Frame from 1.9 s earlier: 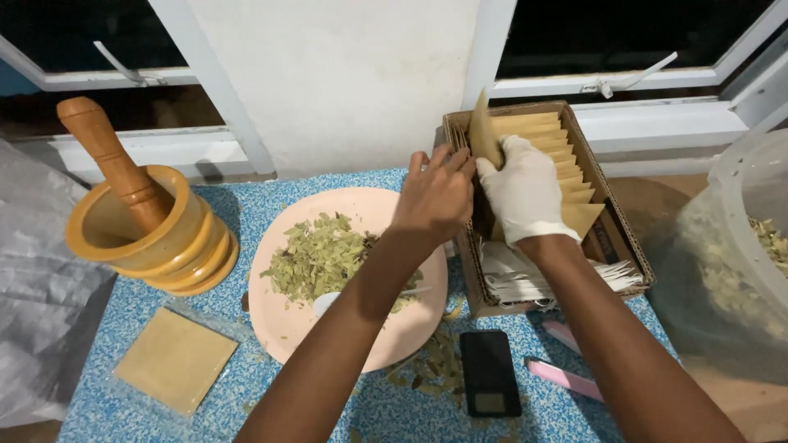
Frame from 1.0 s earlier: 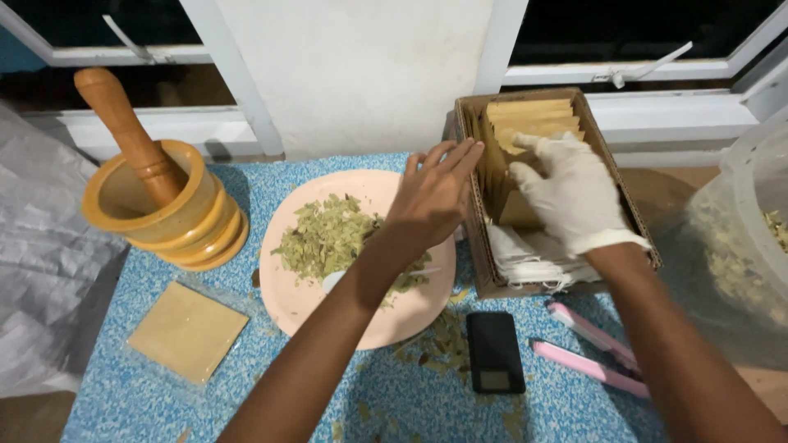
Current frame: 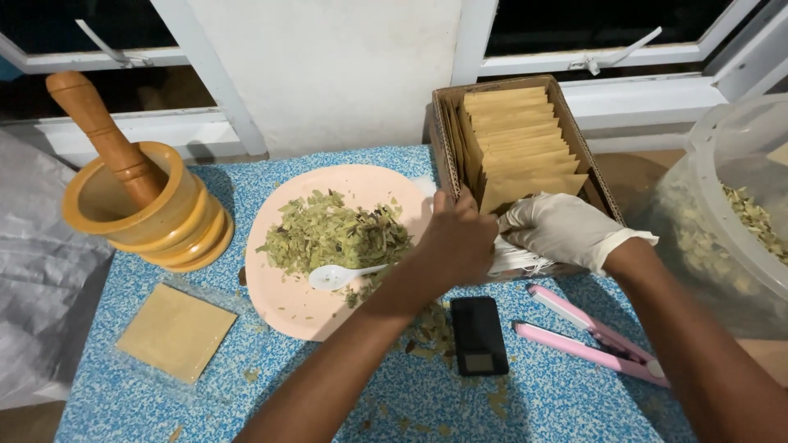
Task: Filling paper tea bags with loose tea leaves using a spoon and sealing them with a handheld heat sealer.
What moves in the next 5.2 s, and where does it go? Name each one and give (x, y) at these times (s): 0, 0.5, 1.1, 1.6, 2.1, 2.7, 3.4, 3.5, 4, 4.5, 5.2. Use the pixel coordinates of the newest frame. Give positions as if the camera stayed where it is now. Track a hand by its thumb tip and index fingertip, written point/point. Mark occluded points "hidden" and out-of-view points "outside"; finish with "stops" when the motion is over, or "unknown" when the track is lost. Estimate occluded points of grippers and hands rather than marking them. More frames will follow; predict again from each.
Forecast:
white paper tea bag: (506, 244) (510, 233) (486, 203) (403, 298) (405, 318) (408, 329) (412, 314) (415, 311) (422, 308) (415, 316) (415, 320)
left hand: (488, 248)/(479, 243) (494, 230)/(486, 232) (474, 182)/(480, 205) (390, 285)/(391, 278) (395, 307)/(396, 297) (395, 300)/(399, 295) (393, 297)/(396, 290) (390, 297)/(395, 291) (365, 290)/(374, 271) (408, 313)/(400, 291) (400, 306)/(399, 296)
right hand: (510, 240)/(505, 241) (520, 228)/(504, 220) (506, 203)/(495, 202) (407, 291)/(404, 280) (408, 310)/(400, 294) (403, 317)/(402, 307) (420, 301)/(416, 284) (423, 295)/(421, 281) (417, 296)/(421, 281) (406, 312)/(406, 297) (420, 306)/(417, 287)

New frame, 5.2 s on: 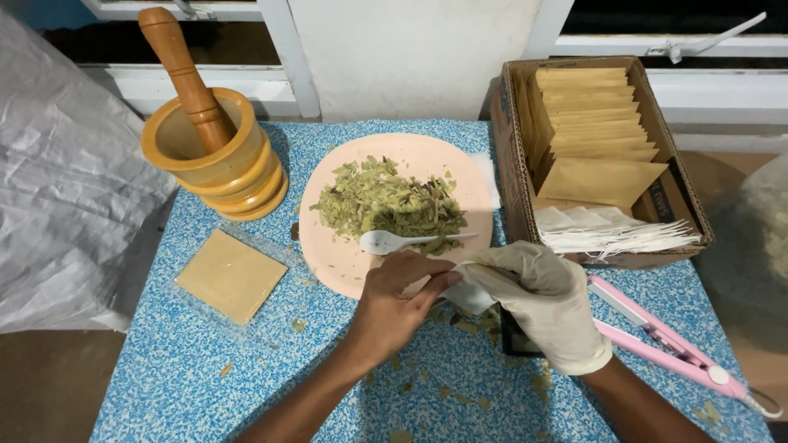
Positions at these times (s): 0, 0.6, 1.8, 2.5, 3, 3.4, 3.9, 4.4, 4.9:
white paper tea bag: (468, 289) (467, 275) (466, 270) (461, 265) (461, 259) (462, 263) (465, 267) (456, 264) (457, 267)
pink handheld heat sealer: (662, 345) (662, 345) (662, 345) (662, 345) (635, 332) (640, 333) (625, 326) (529, 271) (525, 277)
left hand: (453, 274)/(452, 265) (443, 274)/(444, 256) (443, 269)/(443, 250) (441, 265)/(442, 247) (435, 260)/(438, 244) (438, 263)/(439, 245) (441, 267)/(442, 251) (437, 264)/(440, 241) (442, 270)/(445, 252)
right hand: (476, 276)/(475, 256) (563, 308)/(563, 259) (518, 294)/(514, 259) (485, 260)/(477, 224) (604, 318)/(601, 274) (609, 351)/(635, 288) (600, 339)/(616, 283) (489, 290)/(519, 250) (489, 305)/(512, 225)

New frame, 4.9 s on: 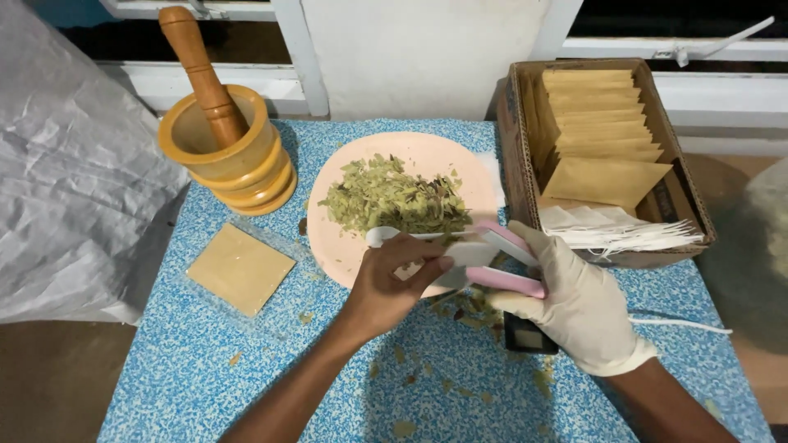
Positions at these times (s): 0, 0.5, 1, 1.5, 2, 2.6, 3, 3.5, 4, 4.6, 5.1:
white paper tea bag: (463, 262) (468, 291) (467, 296) (465, 296) (466, 297) (469, 298) (470, 297) (472, 295) stops
pink handheld heat sealer: (529, 271) (525, 277) (519, 285) stops
left hand: (447, 264)/(450, 247) (455, 286)/(460, 270) (456, 287)/(461, 270) (456, 287)/(462, 270) (458, 287)/(462, 271) (457, 289)/(462, 271) (461, 288)/(463, 270) stops
right hand: (493, 300)/(517, 222) (487, 300)/(509, 248) (479, 307)/(505, 280) (484, 304)/(516, 286) (473, 305)/(487, 270) (474, 308)/(522, 288) (487, 306)/(528, 292) (489, 307)/(525, 287) (492, 301)/(525, 283) (492, 300)/(521, 282) (491, 305)/(527, 281)

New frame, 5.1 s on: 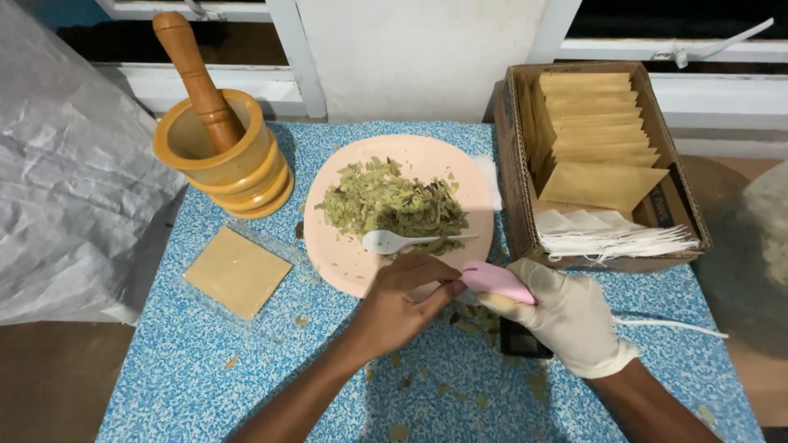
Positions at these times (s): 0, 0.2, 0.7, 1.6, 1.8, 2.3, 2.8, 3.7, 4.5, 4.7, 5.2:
right hand: (486, 308)/(523, 284) (486, 306)/(516, 281) (488, 296)/(512, 281) (490, 293)/(512, 283) (489, 291)/(513, 283) (490, 295)/(515, 283) (488, 296)/(511, 281) (485, 308)/(530, 289) (487, 307)/(526, 291) (491, 302)/(525, 290) (492, 300)/(527, 289)

